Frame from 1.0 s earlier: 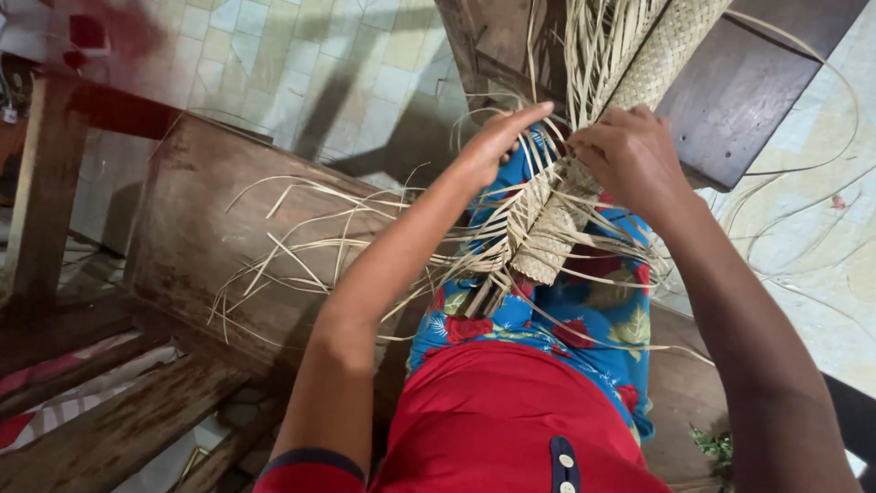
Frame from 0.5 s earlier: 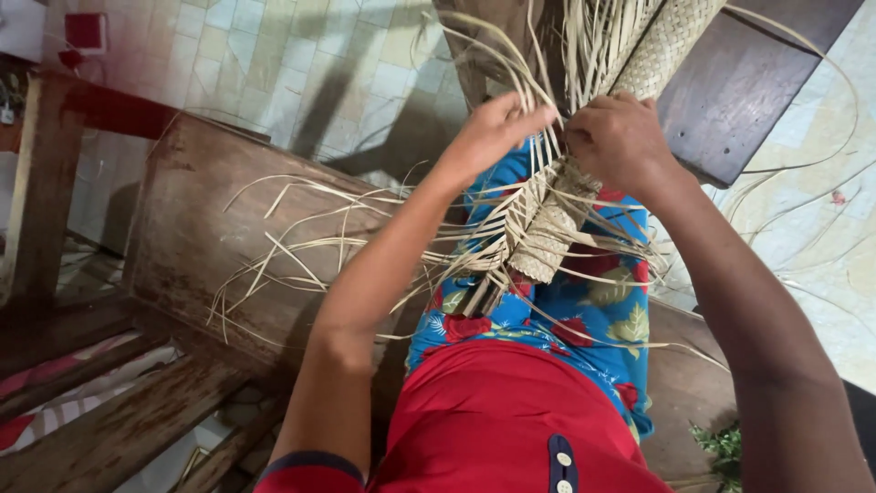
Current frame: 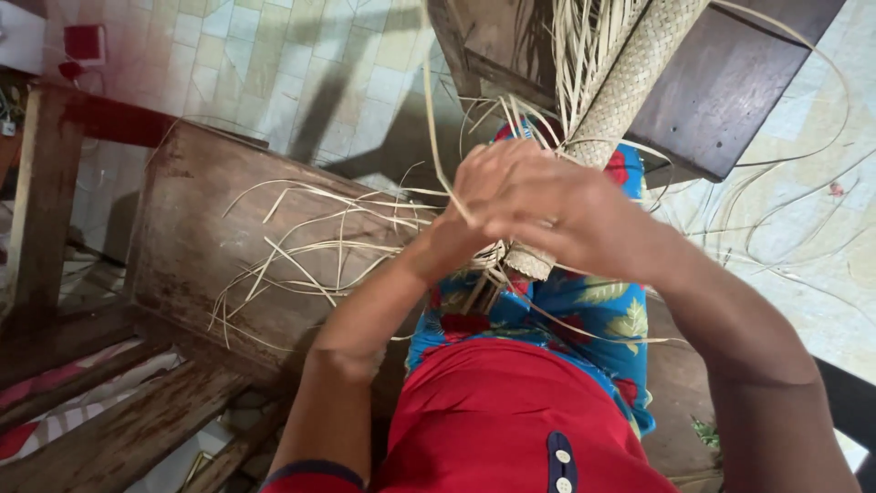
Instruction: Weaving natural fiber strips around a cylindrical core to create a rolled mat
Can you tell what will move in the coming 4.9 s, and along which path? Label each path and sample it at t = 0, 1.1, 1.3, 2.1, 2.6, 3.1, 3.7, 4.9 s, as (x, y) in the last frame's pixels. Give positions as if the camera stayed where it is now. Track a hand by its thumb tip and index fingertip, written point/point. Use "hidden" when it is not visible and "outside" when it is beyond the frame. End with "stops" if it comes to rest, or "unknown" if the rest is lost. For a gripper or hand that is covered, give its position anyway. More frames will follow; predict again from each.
left hand: (546, 166)/(521, 178) (463, 175)/(462, 161) (515, 159)/(507, 164) (513, 174)/(516, 177) (526, 179)/(529, 177) (529, 181)/(531, 177) (524, 166)/(526, 179) (538, 155)/(513, 174)
right hand: (505, 216)/(492, 208) (557, 142)/(564, 137) (558, 147)/(565, 139) (530, 140)/(540, 143) (555, 188)/(558, 191) (550, 154)/(545, 166) (556, 124)/(556, 137) (558, 130)/(560, 141)

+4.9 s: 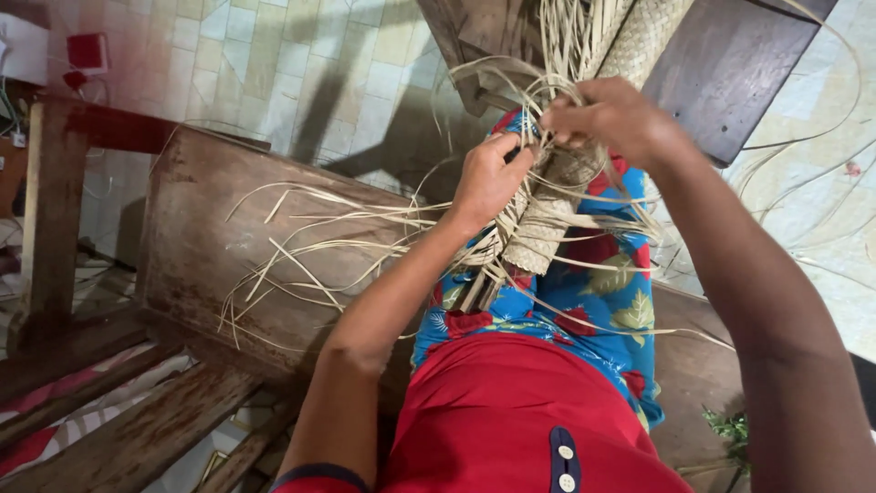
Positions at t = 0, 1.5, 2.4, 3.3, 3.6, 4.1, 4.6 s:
left hand: (533, 149)/(508, 169) (553, 145)/(541, 162) (545, 141)/(553, 137) (557, 141)/(555, 121) (551, 132)/(548, 129) (562, 132)/(558, 136) (536, 93)/(543, 95)
right hand: (551, 123)/(554, 134) (578, 150)/(607, 158) (553, 119)/(590, 136) (581, 91)/(580, 98) (571, 110)/(599, 118) (612, 108)/(669, 51) (566, 187)/(598, 142)

